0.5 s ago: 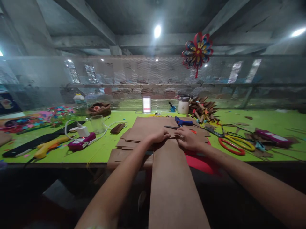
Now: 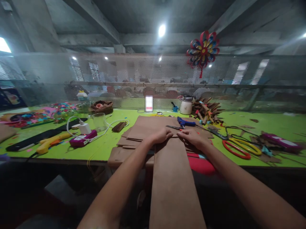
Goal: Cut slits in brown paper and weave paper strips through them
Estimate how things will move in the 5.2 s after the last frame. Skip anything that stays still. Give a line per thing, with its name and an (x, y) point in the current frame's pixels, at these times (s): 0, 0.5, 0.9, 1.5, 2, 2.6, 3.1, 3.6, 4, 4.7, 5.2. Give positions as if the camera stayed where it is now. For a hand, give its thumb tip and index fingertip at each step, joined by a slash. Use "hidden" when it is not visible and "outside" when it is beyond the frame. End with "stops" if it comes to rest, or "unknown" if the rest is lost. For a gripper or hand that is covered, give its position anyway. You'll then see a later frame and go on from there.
long brown paper strip: (173, 178) (176, 179) (176, 177) (183, 178) (185, 177) (184, 178) (190, 183) (191, 185) (191, 184) (190, 184) (194, 177)
left hand: (174, 134)/(172, 139) (174, 135)/(171, 139) (176, 135)/(173, 139) (173, 134)/(163, 139) (174, 136)/(165, 142) (181, 137)/(178, 140) (180, 139)/(175, 143) (175, 143)/(169, 146) (171, 143)/(162, 146) (164, 141)/(155, 146) (175, 133)/(174, 139)
right hand: (177, 134)/(183, 140) (179, 134)/(182, 138) (178, 136)/(180, 141) (181, 134)/(180, 138) (181, 134)/(181, 138) (180, 134)/(180, 139) (180, 137)/(180, 141) (179, 137)/(181, 142) (179, 138)/(180, 142) (180, 136)/(182, 139) (192, 130)/(179, 121)

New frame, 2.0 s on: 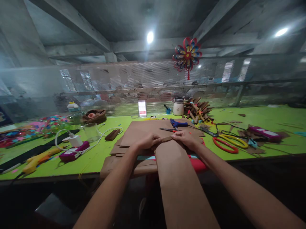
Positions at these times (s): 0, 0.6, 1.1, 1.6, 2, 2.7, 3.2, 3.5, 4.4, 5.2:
long brown paper strip: (179, 179) (179, 180) (185, 184) (186, 187) (185, 186) (184, 186) (184, 179) (153, 157) (167, 185) (171, 189)
left hand: (165, 140)/(158, 146) (173, 140)/(171, 142) (172, 142)/(168, 146) (167, 146)/(162, 150) (163, 147)/(155, 151) (156, 146)/(148, 152) (164, 138)/(165, 143) unknown
right hand: (172, 137)/(173, 141) (172, 137)/(173, 142) (171, 140)/(173, 144) (171, 141)/(173, 145) (171, 141)/(173, 145) (172, 139)/(174, 142) (177, 133)/(167, 125) (173, 124)/(172, 125) (167, 143)/(168, 144) (168, 143)/(167, 144)

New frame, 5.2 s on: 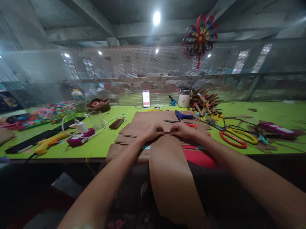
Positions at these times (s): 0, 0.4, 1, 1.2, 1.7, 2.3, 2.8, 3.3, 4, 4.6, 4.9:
long brown paper strip: (172, 177) (173, 179) (172, 178) (172, 179) (166, 179) (171, 174) (170, 176) (169, 174) (171, 174) (166, 166) (170, 168)
left hand: (163, 134)/(163, 134) (157, 134)/(157, 135) (158, 134)/(156, 136) (157, 135)/(157, 138) (167, 131)/(162, 134) (166, 130)/(162, 133) (167, 132)/(162, 135) (167, 132)/(166, 135) (170, 133)/(165, 136) (163, 130)/(156, 132) (162, 129)/(159, 132)
right hand: (171, 134)/(171, 135) (173, 133)/(173, 136) (175, 136)/(174, 137) (175, 137)/(174, 138) (174, 137)/(171, 135) (176, 134)/(175, 128) (181, 136)/(178, 130) (171, 132)/(178, 136) (170, 133)/(173, 137) (173, 128)/(177, 132) (177, 122)/(175, 127)

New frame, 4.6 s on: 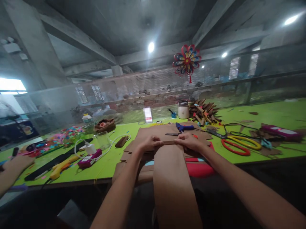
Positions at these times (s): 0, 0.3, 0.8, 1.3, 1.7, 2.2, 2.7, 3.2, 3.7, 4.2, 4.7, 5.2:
long brown paper strip: (173, 182) (176, 184) (181, 179) (158, 162) (176, 193) (178, 200) (178, 199) (178, 200) (180, 196) (174, 196) (185, 196) (190, 196)
left hand: (165, 144)/(160, 147) (164, 143)/(162, 146) (166, 144)/(168, 144) (156, 134)/(159, 134) (171, 146)/(170, 145) (167, 148)/(165, 150) (163, 147)/(164, 149) (163, 150)/(164, 151) (173, 142)/(169, 145) (174, 146)/(166, 150) (173, 145)/(168, 150) (175, 146)/(170, 151)
right hand: (175, 141)/(179, 145) (177, 135)/(177, 140) (174, 143)/(168, 138) (172, 143)/(172, 143) (175, 145)/(176, 145) (178, 147)/(177, 148) (182, 147)/(181, 150) (179, 151)/(179, 151) (181, 147)/(178, 147) (181, 147)/(181, 145) (174, 145)/(181, 148) (176, 146)/(183, 149)

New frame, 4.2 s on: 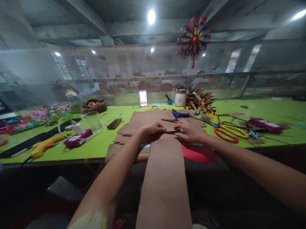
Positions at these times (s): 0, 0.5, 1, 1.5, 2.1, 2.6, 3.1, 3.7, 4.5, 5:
long brown paper strip: (165, 175) (176, 175) (180, 175) (174, 174) (173, 174) (169, 172) (168, 170) (162, 170) (163, 165) (162, 154)
left hand: (169, 131)/(161, 134) (170, 130)/(163, 134) (171, 131)/(165, 135) (168, 131)/(160, 135) (161, 131)/(155, 134) (161, 129)/(154, 131) (160, 127)/(154, 129) (159, 131)/(155, 130) (159, 123)/(156, 124) unknown
right hand: (176, 133)/(176, 131) (171, 130)/(176, 134) (171, 131)/(177, 135) (171, 131)/(177, 134) (174, 129)/(180, 132) (175, 126)/(181, 132) (169, 130)/(172, 132) (172, 129)/(173, 132) (177, 117)/(171, 120) (167, 127)/(164, 129)

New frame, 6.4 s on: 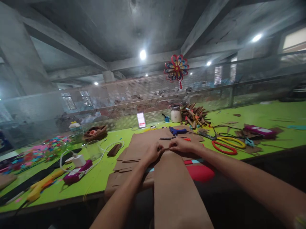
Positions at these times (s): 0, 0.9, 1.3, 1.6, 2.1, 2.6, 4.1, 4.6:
long brown paper strip: (175, 187) (180, 192) (179, 193) (179, 195) (185, 190) (183, 190) (180, 191) (189, 202)
left hand: (165, 150)/(164, 151) (161, 153)/(162, 154) (158, 152)/(162, 153) (158, 153)/(162, 154) (165, 146)/(163, 153) (166, 149)/(161, 157) (169, 152)/(164, 158) (169, 150)/(163, 157)
right hand: (170, 150)/(170, 151) (176, 149)/(176, 153) (178, 149)/(177, 152) (178, 149)/(177, 152) (174, 145)/(174, 149) (173, 147)/(173, 151) (173, 150)/(179, 154) (177, 146)/(181, 150)

